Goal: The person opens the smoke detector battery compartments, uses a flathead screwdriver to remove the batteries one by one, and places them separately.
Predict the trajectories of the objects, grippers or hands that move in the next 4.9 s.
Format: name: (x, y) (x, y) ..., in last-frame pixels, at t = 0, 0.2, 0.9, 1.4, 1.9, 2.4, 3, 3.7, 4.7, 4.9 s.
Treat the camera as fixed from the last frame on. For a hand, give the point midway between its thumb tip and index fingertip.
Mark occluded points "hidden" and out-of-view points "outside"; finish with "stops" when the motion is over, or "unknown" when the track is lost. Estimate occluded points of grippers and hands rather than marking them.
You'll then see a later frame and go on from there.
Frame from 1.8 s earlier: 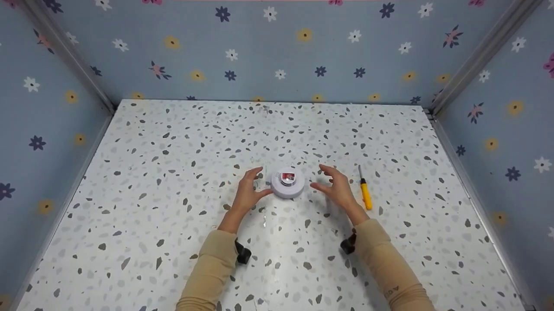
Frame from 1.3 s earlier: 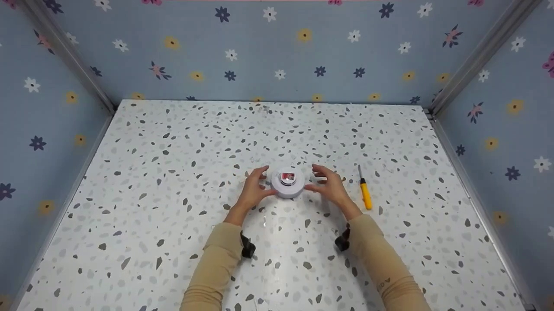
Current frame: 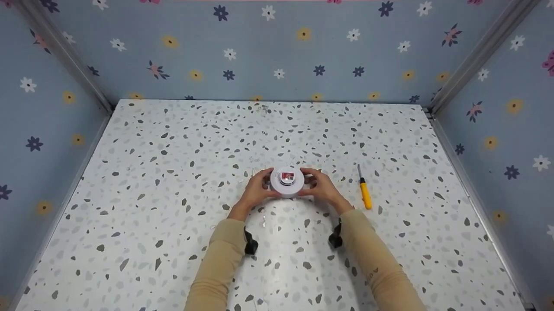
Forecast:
right hand: (292, 177) (292, 177) (295, 178) (298, 178) (300, 179) (301, 178) (302, 176) stops

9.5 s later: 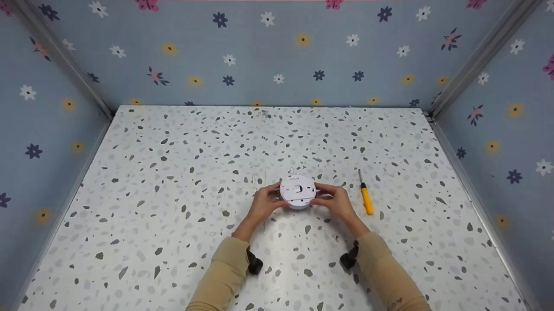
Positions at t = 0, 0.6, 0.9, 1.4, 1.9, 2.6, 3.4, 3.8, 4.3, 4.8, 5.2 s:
left hand: (279, 188) (280, 188) (280, 182) (279, 175) (279, 175) (281, 176) stops

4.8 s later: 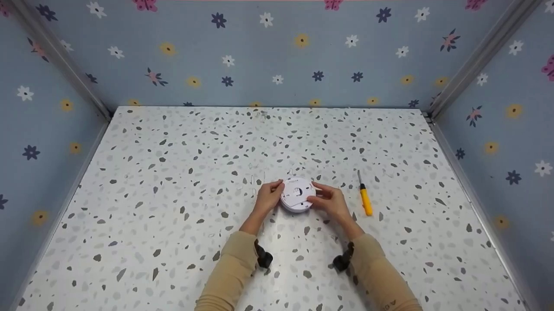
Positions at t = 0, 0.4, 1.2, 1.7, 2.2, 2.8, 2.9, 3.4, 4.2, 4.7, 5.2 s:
white plastic mounting plate cover: (298, 192) (298, 192) (299, 191) (298, 191) (298, 191) (297, 191) (297, 191) (298, 191) (300, 189) (302, 187) (311, 184)
left hand: (277, 178) (278, 180) (283, 192) stops
right hand: (303, 186) (305, 186) (305, 185) (299, 185) (294, 185) (291, 187) (291, 187) (293, 187) (293, 185) (296, 183) (306, 180)

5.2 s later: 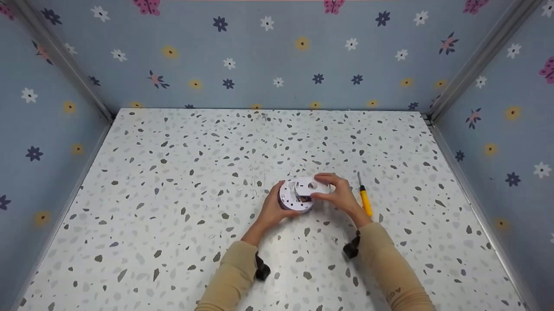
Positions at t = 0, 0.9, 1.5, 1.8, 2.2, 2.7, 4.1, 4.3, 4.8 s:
white plastic mounting plate cover: (312, 186) (331, 181) (332, 187) stops
right hand: (306, 182) (325, 177) (325, 183) (324, 184) (325, 184) (326, 185) (351, 187) (355, 187) (361, 194)

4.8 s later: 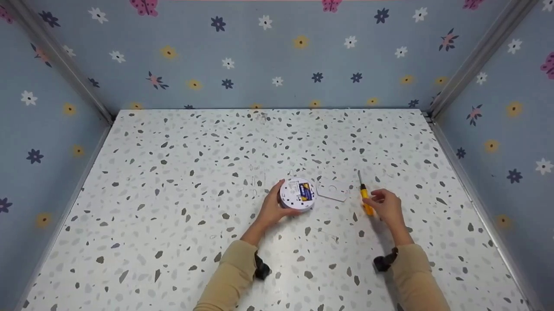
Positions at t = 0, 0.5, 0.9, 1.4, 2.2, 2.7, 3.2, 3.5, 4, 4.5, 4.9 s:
yellow-handled flathead screwdriver: (364, 194) (364, 193) (364, 193) (365, 193) (362, 190) (360, 190) (354, 189) (350, 190) (346, 192) (343, 193) (342, 196)
right hand: (361, 192) (361, 197) (360, 199) (362, 198) (361, 194) (358, 194) (352, 194) (349, 195) stops

